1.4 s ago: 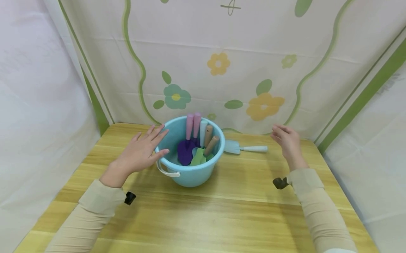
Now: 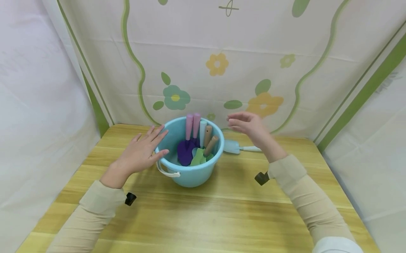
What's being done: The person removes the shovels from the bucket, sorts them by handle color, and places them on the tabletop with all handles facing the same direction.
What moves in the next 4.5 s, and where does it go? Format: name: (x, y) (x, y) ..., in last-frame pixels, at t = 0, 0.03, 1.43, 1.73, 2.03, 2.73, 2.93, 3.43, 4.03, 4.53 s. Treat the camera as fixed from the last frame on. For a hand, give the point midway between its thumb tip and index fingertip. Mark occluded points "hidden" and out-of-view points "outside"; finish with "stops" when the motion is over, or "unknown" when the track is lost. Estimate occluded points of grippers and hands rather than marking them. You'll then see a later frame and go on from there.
right hand: (230, 119) (229, 120) (209, 138) (209, 142) (210, 142) (208, 138) (205, 137) (201, 140) (198, 143) (201, 138)

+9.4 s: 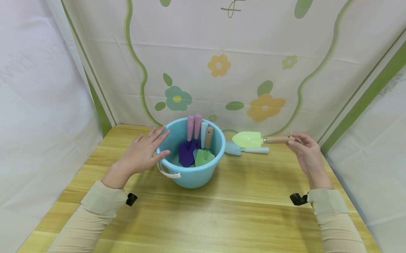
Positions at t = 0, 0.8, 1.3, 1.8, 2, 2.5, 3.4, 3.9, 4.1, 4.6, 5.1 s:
narrow green shovel with wooden handle: (262, 140) (254, 154) (249, 161) (246, 164) (246, 165) (244, 167) (244, 168) stops
right hand: (293, 139) (283, 152) (277, 158) (273, 162) (272, 163) (269, 165) (269, 167) (267, 169) (266, 171) stops

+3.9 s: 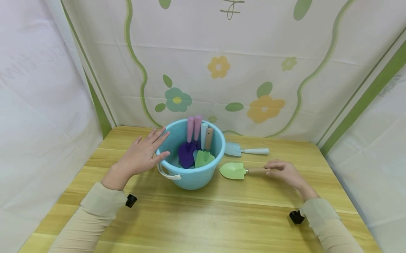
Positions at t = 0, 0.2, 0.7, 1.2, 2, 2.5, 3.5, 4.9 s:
right hand: (267, 170) (266, 171) (265, 174) (265, 173) (269, 164) (271, 155) (249, 131) (207, 131)

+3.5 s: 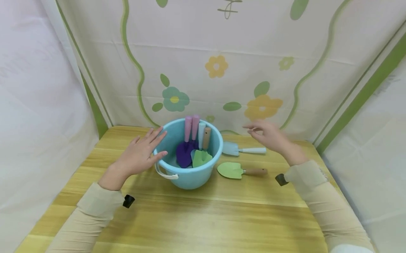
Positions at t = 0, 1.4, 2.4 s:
right hand: (247, 131) (205, 130) unknown

